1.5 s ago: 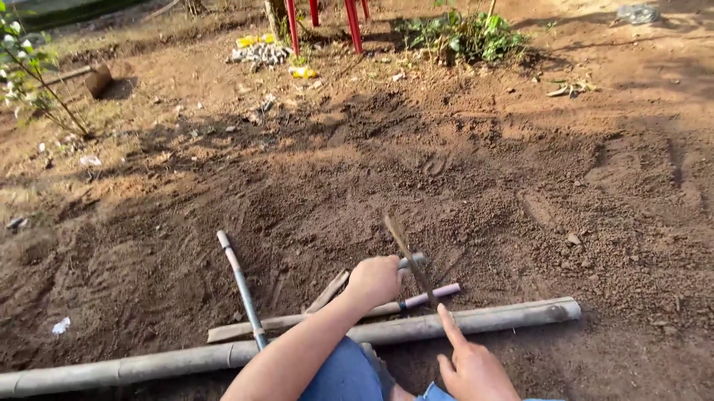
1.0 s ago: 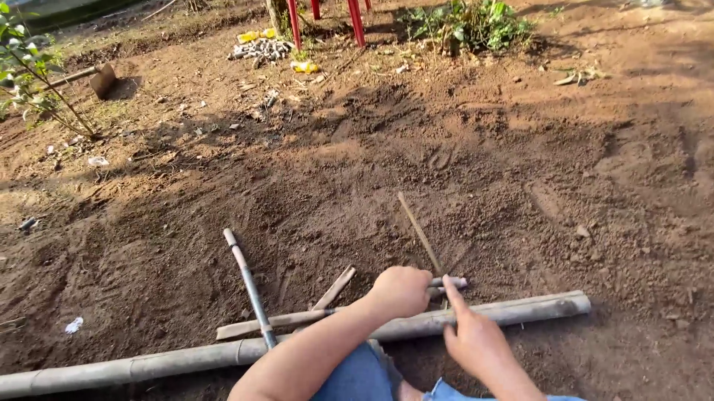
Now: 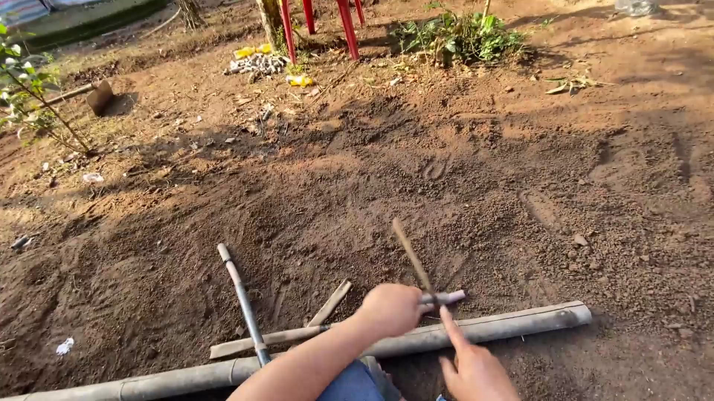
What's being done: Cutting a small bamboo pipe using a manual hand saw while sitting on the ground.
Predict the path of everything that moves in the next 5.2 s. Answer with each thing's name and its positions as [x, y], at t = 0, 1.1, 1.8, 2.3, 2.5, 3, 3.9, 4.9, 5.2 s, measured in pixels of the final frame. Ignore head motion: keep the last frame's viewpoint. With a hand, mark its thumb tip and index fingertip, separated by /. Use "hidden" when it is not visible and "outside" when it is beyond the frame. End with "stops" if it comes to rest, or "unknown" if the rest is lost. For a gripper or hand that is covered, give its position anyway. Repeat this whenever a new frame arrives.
short gray bamboo pipe: [425, 300] [424, 289] [419, 286] [426, 286] [409, 273] [403, 272] [408, 274] [427, 296] [405, 277]
left hand: [418, 301]/[417, 302] [421, 298]/[406, 299] [413, 293]/[401, 294] [424, 291]/[410, 294] [407, 284]/[397, 287] [404, 279]/[392, 283] [407, 282]/[394, 288] [426, 304]/[412, 305] [404, 284]/[394, 290]
right hand: [449, 364]/[450, 310] [454, 366]/[452, 310] [444, 363]/[447, 307] [450, 359]/[455, 302] [447, 371]/[449, 312] [445, 374]/[449, 314] [440, 375]/[445, 313] [443, 360]/[447, 302] [442, 378]/[446, 318]

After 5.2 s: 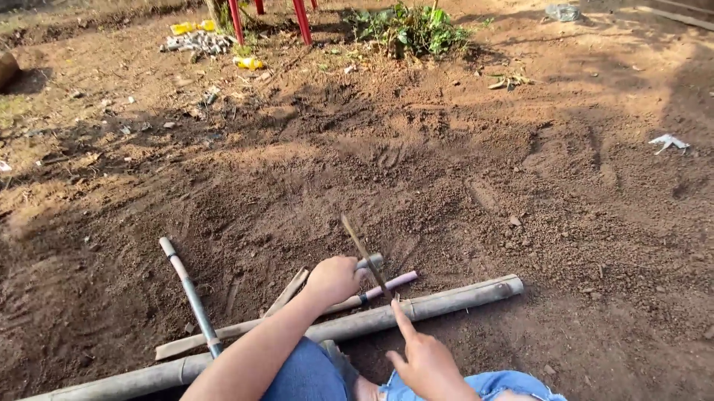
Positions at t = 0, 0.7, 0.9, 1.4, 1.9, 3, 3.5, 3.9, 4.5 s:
short gray bamboo pipe: [360, 265] [377, 272] [358, 264] [360, 262] [372, 281] [355, 266] [350, 268] [357, 260] [362, 268]
left hand: [359, 272]/[349, 279] [374, 276]/[361, 282] [357, 269]/[345, 276] [362, 275]/[356, 277] [363, 283]/[360, 285] [357, 269]/[345, 277] [353, 269]/[339, 277] [358, 273]/[350, 275] [359, 278]/[350, 275]

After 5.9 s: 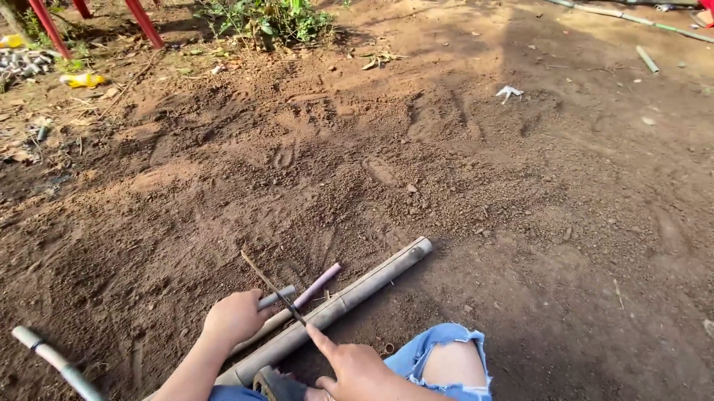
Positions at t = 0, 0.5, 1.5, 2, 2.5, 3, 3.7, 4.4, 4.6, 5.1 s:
thin hacksaw blade with black grip: [287, 302] [288, 307] [294, 293] [297, 287] [310, 280] [305, 286] [304, 300] [295, 296] [297, 286] [298, 284]
short gray bamboo pipe: [268, 301] [268, 304] [269, 282] [242, 254] [241, 255] [253, 260] [252, 279] [269, 290] [289, 293] [287, 291]
left hand: [271, 311]/[255, 315] [275, 314]/[260, 314] [273, 289]/[266, 294] [244, 261]/[244, 268] [245, 259]/[243, 265] [253, 264]/[249, 280] [260, 283]/[249, 298] [271, 297]/[260, 304] [282, 308]/[276, 309] [280, 310]/[276, 310]
right hand: [323, 382]/[312, 325] [322, 390]/[316, 326] [331, 362]/[320, 310] [345, 346]/[332, 309] [346, 344]/[336, 305] [344, 349]/[333, 310] [350, 365]/[338, 321] [334, 363]/[327, 317] [331, 349]/[320, 306] [342, 346]/[327, 307]

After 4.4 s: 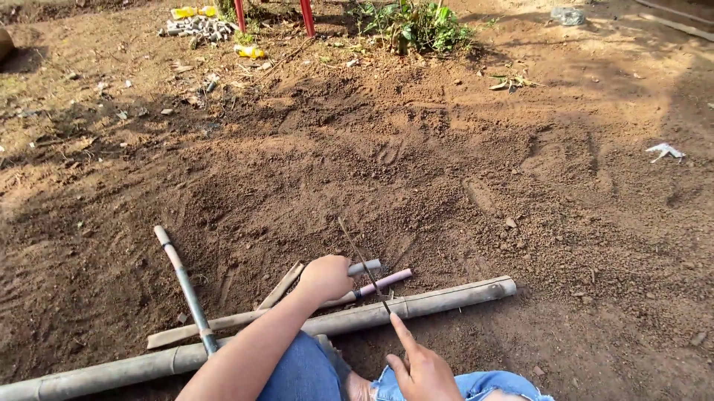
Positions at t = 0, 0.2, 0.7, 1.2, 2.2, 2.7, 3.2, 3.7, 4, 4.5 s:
short gray bamboo pipe: [354, 270] [370, 278] [368, 276] [368, 280] [352, 264] [358, 269] [360, 265] [355, 266] [355, 265] [347, 262]
left hand: [354, 276]/[343, 279] [361, 290]/[355, 289] [358, 291]/[354, 290] [356, 287]/[353, 290] [351, 273]/[340, 280] [350, 280]/[346, 281] [351, 280]/[350, 277] [348, 277]/[342, 274] [347, 273]/[340, 274] [344, 268]/[334, 274]
right hand: [395, 359]/[398, 314] [397, 345]/[397, 301] [405, 346]/[401, 304] [402, 338]/[399, 298] [405, 358]/[404, 317] [403, 350]/[399, 306] [400, 342]/[398, 297] [392, 343]/[391, 295] [397, 345]/[393, 299] [398, 351]/[394, 305]

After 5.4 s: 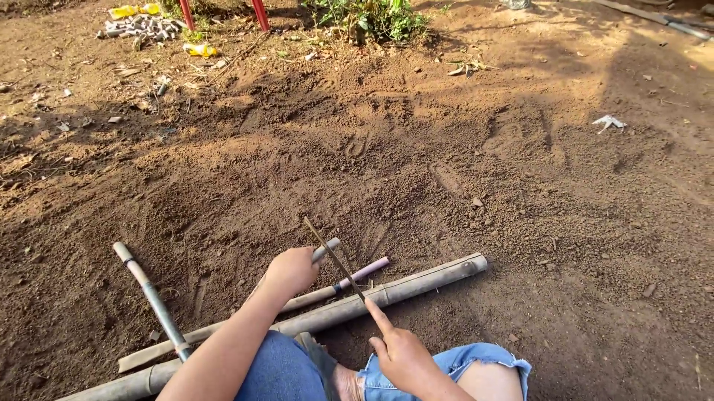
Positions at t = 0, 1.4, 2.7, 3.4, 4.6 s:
thin hacksaw blade with black grip: [348, 276] [394, 246] [359, 263] [359, 254] [392, 244]
short gray bamboo pipe: [318, 253] [324, 227] [331, 237] [334, 234] [325, 220]
left hand: [320, 258]/[309, 267] [326, 231]/[322, 231] [331, 249]/[329, 247] [334, 251]/[332, 244] [330, 229]/[330, 226]
right hand: [377, 341]/[372, 297] [409, 314]/[413, 287] [399, 316]/[389, 295] [393, 310]/[385, 287] [420, 304]/[421, 279]

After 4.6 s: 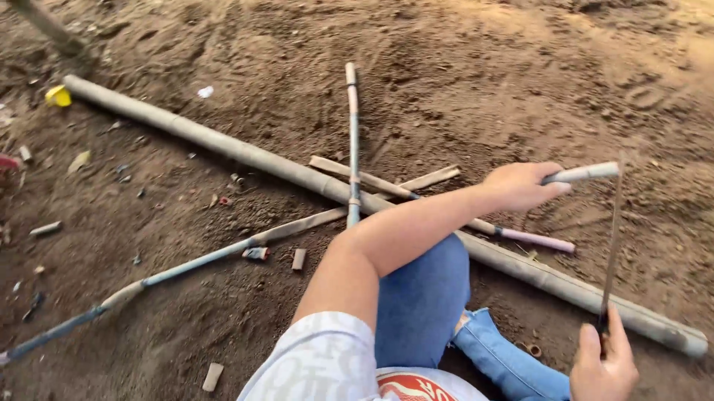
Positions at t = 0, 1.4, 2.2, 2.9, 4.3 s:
thin hacksaw blade with black grip: [612, 254] [565, 271] [568, 262] [603, 246] hidden
short gray bamboo pipe: [566, 176] [561, 195] [555, 198] [586, 226] [587, 247]
left hand: [566, 190]/[561, 185] [570, 203]/[532, 201] [568, 200]/[529, 201] [585, 240]/[550, 226] [589, 255]/[567, 249]
right hand: [590, 334]/[612, 313] [560, 354]/[561, 324] [566, 345]/[567, 315] [588, 339]/[588, 309] [581, 351]/[589, 322]

